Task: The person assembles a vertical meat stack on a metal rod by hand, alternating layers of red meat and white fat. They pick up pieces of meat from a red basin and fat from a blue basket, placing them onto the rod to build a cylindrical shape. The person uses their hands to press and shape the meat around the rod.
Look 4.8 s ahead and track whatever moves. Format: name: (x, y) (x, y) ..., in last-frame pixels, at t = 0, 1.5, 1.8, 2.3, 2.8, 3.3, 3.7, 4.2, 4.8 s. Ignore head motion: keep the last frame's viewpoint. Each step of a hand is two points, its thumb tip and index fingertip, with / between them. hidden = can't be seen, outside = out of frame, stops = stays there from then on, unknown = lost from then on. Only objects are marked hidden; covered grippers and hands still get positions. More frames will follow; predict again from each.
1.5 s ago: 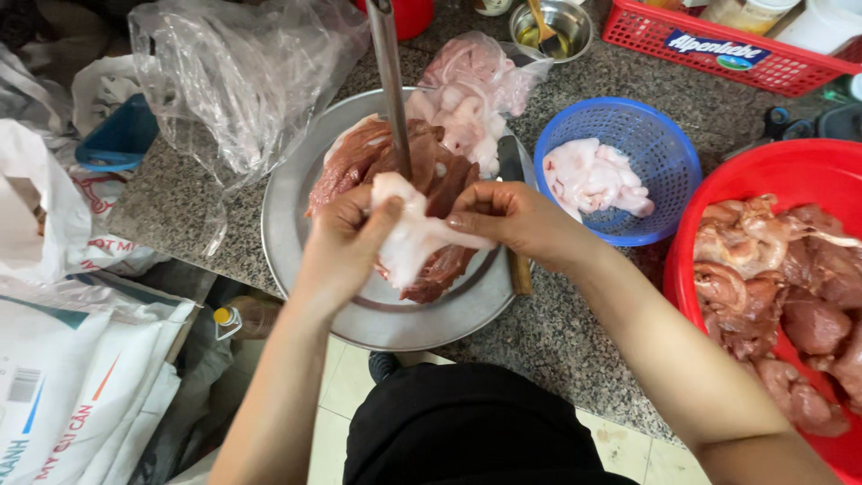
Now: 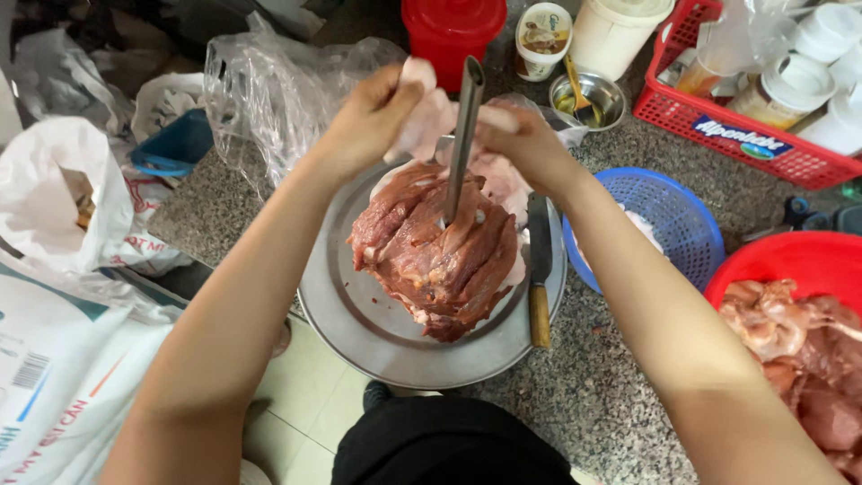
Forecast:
white fat slice with thin strips: (424, 121) (422, 199) (424, 201) (409, 187) stops
pale pinkish-white fat slice: hidden hidden hidden hidden (613, 240) (611, 239) (622, 231) (610, 237) (668, 211)
left hand: (419, 86)/(429, 90) (406, 230)/(390, 194) (404, 177)/(410, 168) (407, 130)/(403, 135) (388, 185)/(383, 160) (432, 269)/(436, 258) (468, 281)/(474, 276) (457, 295)/(463, 281) (501, 296)/(512, 292)
right hand: (475, 132)/(466, 126) (453, 191)/(451, 183) (477, 203)/(477, 187) (595, 218)/(593, 211) (635, 230)/(640, 229) (617, 252)/(629, 253) (624, 231)/(625, 222) (597, 255)/(611, 235) (655, 190)/(650, 194)

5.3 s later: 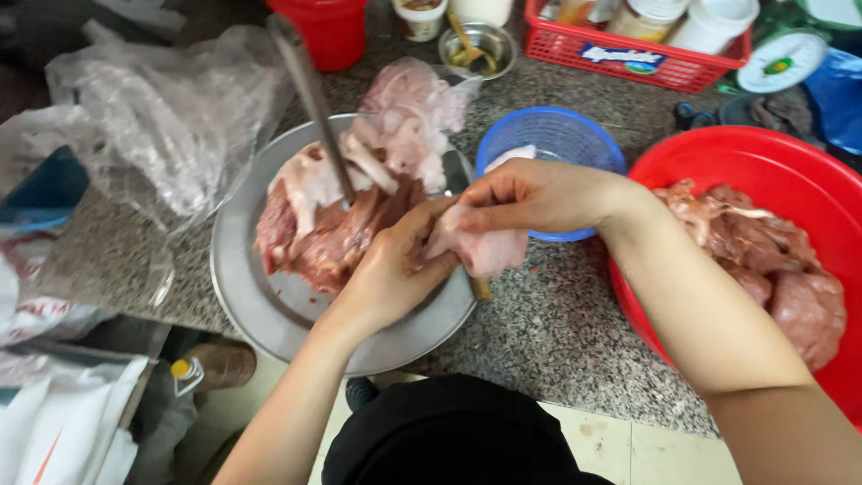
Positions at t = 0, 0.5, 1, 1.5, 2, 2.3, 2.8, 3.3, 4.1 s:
pale pinkish-white fat slice: (485, 242) (366, 302) (342, 305) (324, 301) (305, 184) (364, 248) (376, 227) (388, 233) (368, 241)
left hand: (455, 263)/(458, 202) (355, 315)/(359, 278) (352, 322)/(363, 291) (333, 311)/(348, 286) (295, 214)/(321, 198) (331, 300)/(349, 280) (389, 276)/(391, 255) (367, 273)/(374, 252) (338, 264)/(345, 247)
right hand: (468, 226)/(449, 234) (380, 284)/(371, 277) (349, 293)/(350, 271) (377, 272)/(359, 256) (379, 181)/(380, 169) (406, 275)/(399, 259) (394, 207)/(391, 188) (378, 201)/(380, 184) (383, 212)/(379, 204)

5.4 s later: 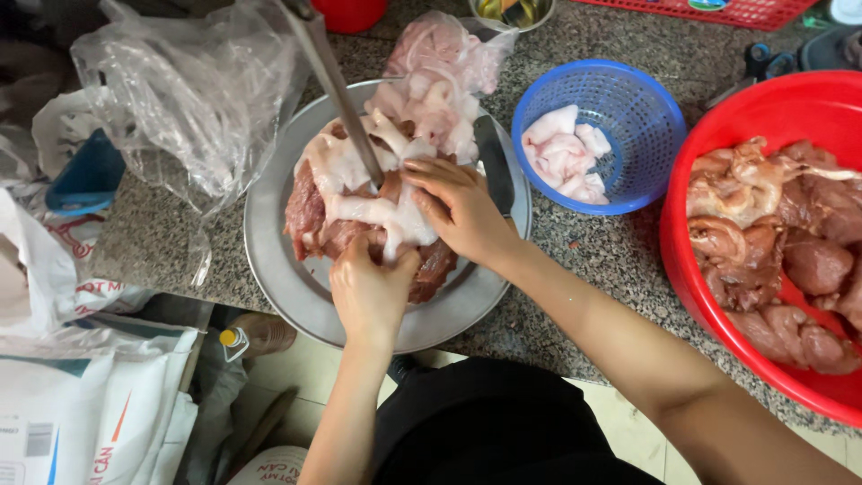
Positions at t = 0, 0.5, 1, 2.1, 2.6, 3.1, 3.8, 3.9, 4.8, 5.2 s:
pale pinkish-white fat slice: (401, 217) (386, 227) stops
large slab of red meat: (838, 269) (838, 269) (838, 269) (853, 263) (839, 241) outside outside outside (301, 262) (314, 204)
left hand: (406, 249)/(385, 242) (382, 251)/(366, 250) (463, 264)/(464, 244) (573, 293)/(584, 269) (585, 308)/(597, 287) (720, 299)/(738, 302) (768, 194)/(763, 208) (783, 158)/(778, 161) (235, 199)/(269, 201) (247, 182)/(268, 179)
right hand: (416, 199)/(405, 176) (436, 204)/(433, 169) (696, 246)/(701, 236) (717, 222)/(713, 236) (853, 184)/(843, 193) outside outside outside (458, 125)/(429, 149) (390, 46)/(387, 57)

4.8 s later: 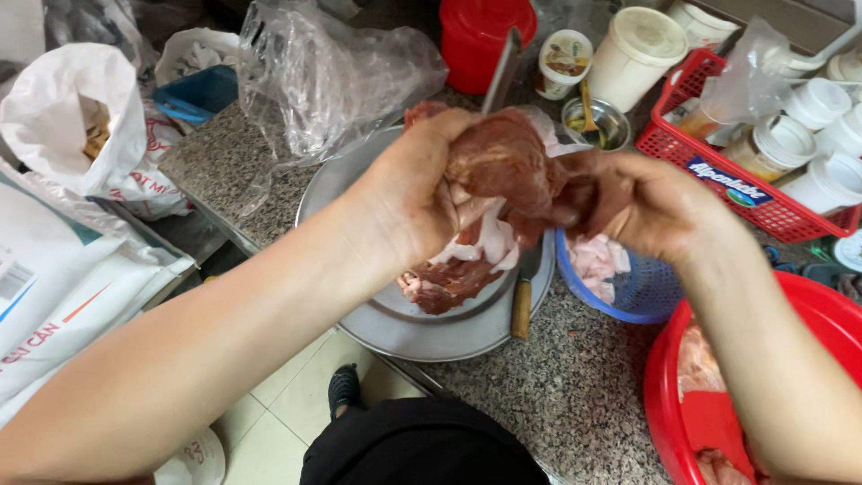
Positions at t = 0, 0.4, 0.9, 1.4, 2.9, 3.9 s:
large slab of red meat: (509, 164) (489, 157) (423, 203) (416, 204) (499, 173) (454, 193)
left hand: (473, 119)/(491, 130) (436, 129)/(451, 135) (404, 226)/(419, 222) (415, 231)/(420, 234) (470, 129)/(467, 131) (385, 177)/(383, 191)
right hand: (598, 160)/(563, 170) (561, 102)/(551, 109) (489, 193)/(473, 174) (496, 194)/(485, 166) (490, 197)/(521, 165) (460, 221)/(479, 200)

